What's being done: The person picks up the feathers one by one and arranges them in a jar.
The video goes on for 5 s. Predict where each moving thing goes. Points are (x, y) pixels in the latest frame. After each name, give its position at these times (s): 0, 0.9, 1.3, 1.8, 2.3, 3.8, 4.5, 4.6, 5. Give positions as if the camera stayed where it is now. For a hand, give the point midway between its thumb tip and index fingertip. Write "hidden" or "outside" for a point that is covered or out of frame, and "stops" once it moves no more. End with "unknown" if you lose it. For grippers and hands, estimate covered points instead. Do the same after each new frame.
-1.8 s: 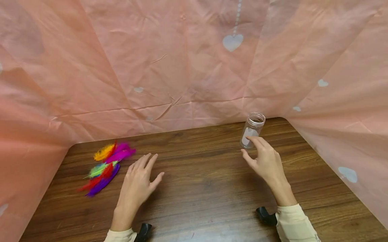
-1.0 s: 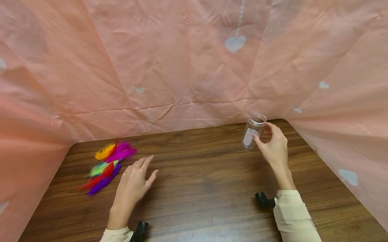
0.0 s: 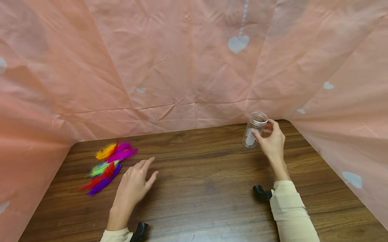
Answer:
clear plastic jar with white label: (255, 130) (255, 134) (255, 135) (254, 136) (253, 136) (252, 138) (252, 139) (251, 140) (248, 140)
left hand: (160, 164) (158, 165) (154, 164) (151, 164) (148, 163) (138, 162) (134, 163) stops
right hand: (263, 125) (264, 128) (263, 129) (262, 131) (261, 131) (260, 132) (259, 134) (258, 134) (256, 134)

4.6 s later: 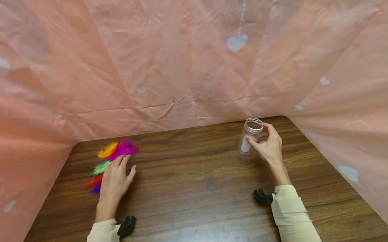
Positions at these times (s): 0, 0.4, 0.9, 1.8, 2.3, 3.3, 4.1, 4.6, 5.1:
clear plastic jar with white label: (250, 136) (247, 137) (244, 139) (238, 141) (234, 143) (229, 146) (227, 147) (225, 148) (223, 149)
right hand: (257, 130) (254, 131) (251, 133) (246, 136) (241, 138) (234, 141) (232, 142) (230, 143) (228, 144)

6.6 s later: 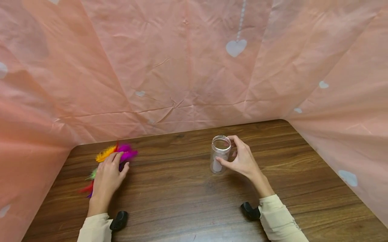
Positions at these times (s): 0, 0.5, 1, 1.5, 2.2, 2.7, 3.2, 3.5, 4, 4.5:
clear plastic jar with white label: (219, 155) (218, 156) (217, 157) (215, 158) (213, 159) (211, 160) (209, 161) (208, 163) stops
right hand: (224, 150) (223, 151) (221, 152) (219, 153) (217, 154) (215, 156) (214, 157) stops

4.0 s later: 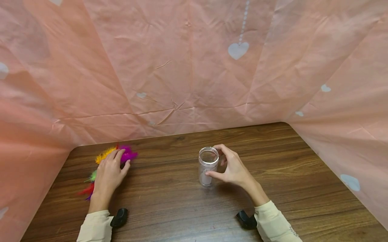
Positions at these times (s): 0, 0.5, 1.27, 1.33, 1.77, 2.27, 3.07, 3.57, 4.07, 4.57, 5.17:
clear plastic jar with white label: (207, 167) (207, 167) (206, 168) (206, 168) (204, 170) (202, 172) stops
right hand: (212, 162) (212, 159) (210, 161) (210, 161) (209, 162) (207, 164) (205, 165) stops

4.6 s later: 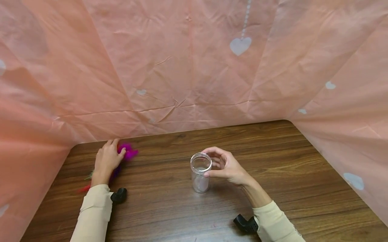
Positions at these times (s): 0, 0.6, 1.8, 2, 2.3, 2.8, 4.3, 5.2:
red feather: hidden hidden (113, 139) (114, 139) (116, 142) (120, 145) (146, 149) (164, 151)
left hand: (125, 144) (129, 146) (121, 143) (121, 142) (123, 136) (129, 139) (154, 140) (168, 140)

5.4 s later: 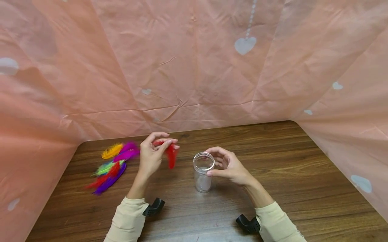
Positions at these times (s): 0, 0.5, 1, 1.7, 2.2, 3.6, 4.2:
red feather: (170, 149) (174, 149) (176, 147) (182, 142) (187, 141) (201, 152) (202, 161)
left hand: (174, 139) (178, 138) (179, 135) (184, 129) (188, 127) (205, 139) (205, 140)

